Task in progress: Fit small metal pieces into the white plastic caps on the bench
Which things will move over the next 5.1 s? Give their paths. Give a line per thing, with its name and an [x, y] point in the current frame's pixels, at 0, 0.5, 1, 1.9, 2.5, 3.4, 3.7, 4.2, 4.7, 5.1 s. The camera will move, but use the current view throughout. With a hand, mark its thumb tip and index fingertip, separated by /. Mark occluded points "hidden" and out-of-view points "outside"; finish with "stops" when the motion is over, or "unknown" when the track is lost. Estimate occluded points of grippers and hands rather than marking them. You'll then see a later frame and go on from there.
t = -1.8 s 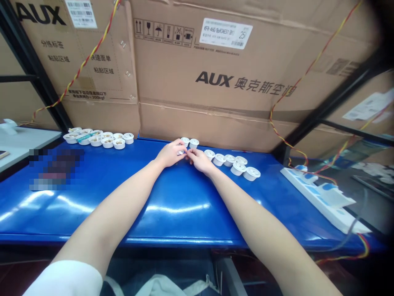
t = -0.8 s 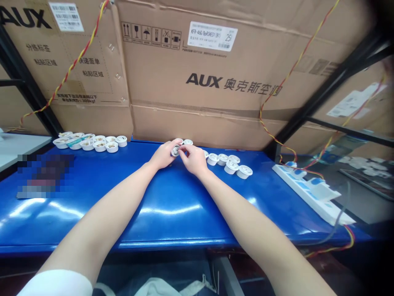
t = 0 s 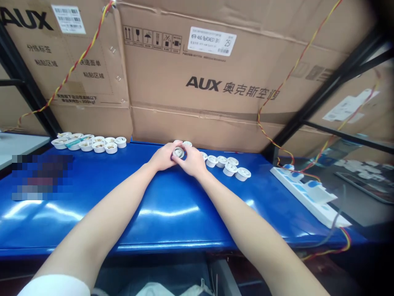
white plastic cap: [179, 153] [191, 156] [193, 155] [198, 157] stops
white plastic cap: [178, 143] [178, 143] [178, 143] [165, 150] [170, 153] [169, 154] [170, 152] [170, 153] [174, 154] [176, 154]
left hand: [179, 160]/[183, 143] [175, 154]/[175, 143] [175, 154]/[180, 143] [169, 155]/[166, 149] [172, 157]/[172, 149] [176, 156]/[177, 156] [174, 155]/[176, 151] [172, 158]/[174, 150] [172, 159]/[177, 151] [176, 158]/[179, 150]
right hand: [175, 157]/[179, 148] [188, 157]/[188, 152] [189, 156]/[189, 155] [167, 168]/[169, 166] [170, 167]/[169, 169] [177, 154]/[177, 158] [178, 154]/[178, 157] [176, 158]/[175, 159] [179, 155]/[178, 155] [177, 153]/[182, 154]

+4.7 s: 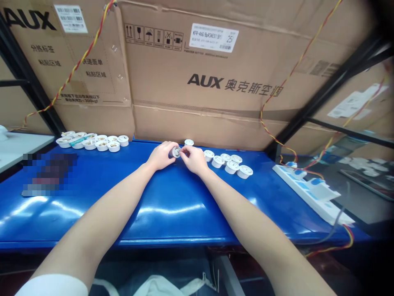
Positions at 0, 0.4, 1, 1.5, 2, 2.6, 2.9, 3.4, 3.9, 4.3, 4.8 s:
white plastic cap: [176, 152] [178, 152] [181, 150] [193, 154] [197, 153] [203, 152] stops
white plastic cap: [189, 143] [189, 143] [189, 143] [189, 143] [189, 143] [168, 151] [168, 151] [170, 153] [171, 154] [168, 151] [175, 155]
left hand: [174, 157]/[179, 149] [178, 156]/[181, 148] [177, 155]/[181, 145] [176, 154]/[176, 147] [172, 152]/[175, 147] [169, 155]/[174, 150] [169, 155]/[174, 149] [177, 157]/[179, 154] [179, 154]/[177, 156] [173, 157]/[170, 147] [173, 159]/[181, 149]
right hand: [181, 153]/[180, 154] [179, 151]/[184, 153] [177, 155]/[180, 145] [189, 154]/[193, 152] [189, 149]/[190, 141] [181, 165]/[177, 163] [176, 165]/[174, 165] [179, 154]/[178, 158] [178, 154]/[177, 156] stops

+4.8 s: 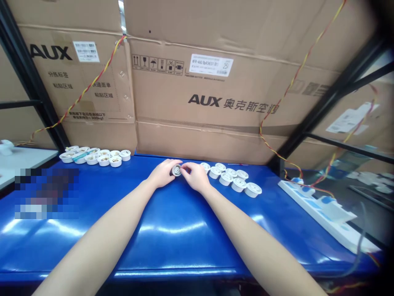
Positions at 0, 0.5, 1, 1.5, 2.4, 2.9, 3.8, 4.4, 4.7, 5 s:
white plastic cap: [205, 167] [205, 167] [205, 167] [205, 167] [203, 167] [198, 169] [186, 170] [185, 171] [184, 172] [187, 167]
white plastic cap: [177, 170] [177, 171] [178, 172] [176, 170] [174, 169] [174, 168] [175, 170] [174, 171] [173, 172] [166, 164]
left hand: [175, 174]/[183, 164] [179, 176]/[183, 169] [179, 176]/[183, 170] [179, 175]/[180, 168] [176, 176]/[180, 165] [177, 173]/[178, 164] [178, 175]/[180, 165] [174, 170]/[178, 171] [172, 171]/[178, 170] [168, 169]/[165, 160]
right hand: [182, 170]/[179, 170] [178, 172]/[180, 172] [179, 172]/[182, 172] [178, 173]/[179, 170] [199, 170]/[203, 162] [196, 171]/[196, 164] [183, 176]/[182, 168] [188, 171]/[180, 169] [187, 172]/[181, 168] [189, 171]/[194, 163]

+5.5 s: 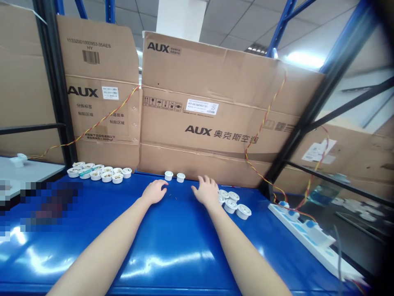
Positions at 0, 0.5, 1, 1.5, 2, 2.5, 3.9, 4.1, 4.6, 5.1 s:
white plastic cap: [198, 190] [187, 187] [177, 184] [168, 184] [168, 187] [158, 179] [161, 174] stops
white plastic cap: [205, 189] [196, 188] [187, 188] [183, 189] [182, 189] [193, 185] [190, 178] stops
white plastic cap: [221, 200] [221, 200] [221, 200] [221, 200] [221, 200] [221, 200] hidden hidden [183, 190] [184, 188]
white plastic cap: [223, 194] [223, 194] [223, 194] [223, 194] [223, 194] [223, 194] [198, 187] [187, 186] [174, 185] [166, 183]
left hand: [165, 189]/[169, 185] [169, 196]/[177, 191] [168, 192]/[176, 181] [169, 188]/[169, 183] [166, 188]/[173, 186] [158, 183]/[156, 182] [162, 188]/[161, 183] [163, 188]/[166, 183] [165, 189]/[175, 183] [167, 189]/[168, 178]
right hand: [193, 186]/[198, 179] [191, 194]/[188, 183] [184, 194]/[185, 183] [185, 194]/[180, 181] [184, 191]/[179, 185] [189, 190]/[196, 192] [195, 192]/[198, 185] [190, 192]/[185, 182] [181, 194]/[177, 181] [184, 194]/[182, 183]

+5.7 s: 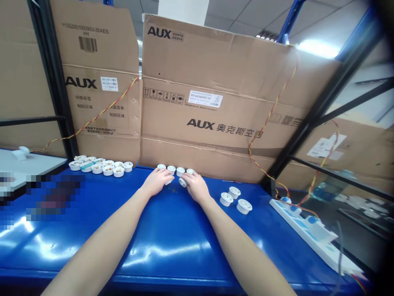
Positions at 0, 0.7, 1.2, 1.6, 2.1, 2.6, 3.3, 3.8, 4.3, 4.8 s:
white plastic cap: [183, 182] [191, 177] [186, 176] [191, 177] stops
white plastic cap: [168, 180] [163, 174] stops
white plastic cap: [234, 192] [234, 192] [234, 192] [234, 192] hidden hidden [205, 188] [188, 186] [174, 181] [171, 179]
white plastic cap: [226, 199] [226, 199] [226, 199] [226, 199] [226, 199] [226, 199] [212, 199] [198, 191] [187, 185] [185, 184]
left hand: [167, 180]/[175, 180] [162, 179]/[160, 181] [165, 180]/[165, 182] [166, 182]/[166, 184] [167, 183]/[167, 185] [167, 184]/[168, 185] [175, 196]/[187, 195] [172, 191]/[181, 193] [173, 186]/[176, 180] [171, 184]/[174, 175]
right hand: [185, 182]/[180, 177] [187, 185]/[187, 186] [183, 187]/[180, 180] [188, 184]/[189, 183] [215, 183]/[225, 183] [210, 184]/[219, 183] [203, 189]/[204, 184] [187, 190]/[184, 180] stops

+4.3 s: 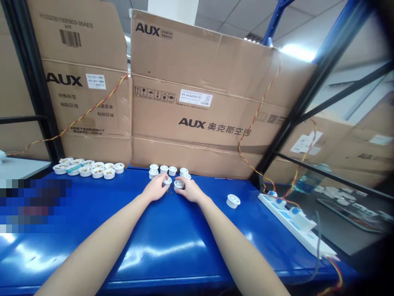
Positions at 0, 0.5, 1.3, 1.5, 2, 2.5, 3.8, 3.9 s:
white plastic cap: [179, 184] [178, 183] [175, 182] [175, 181] [174, 176] stops
white plastic cap: [233, 201] [233, 201] [233, 201] [233, 201] [233, 201] [233, 201] [182, 185] [181, 185]
left hand: [167, 186]/[169, 180] [165, 184]/[167, 175] [164, 185]/[166, 177] [162, 182]/[162, 175] [164, 185]/[164, 185] [171, 189]/[177, 192] [171, 186]/[175, 189] [170, 186]/[175, 189]
right hand: [178, 192]/[175, 179] [179, 189]/[176, 180] [178, 187]/[175, 179] [177, 186]/[181, 189] [178, 185]/[176, 180] [215, 186]/[221, 188] [182, 193]/[178, 180] [182, 190]/[177, 180]

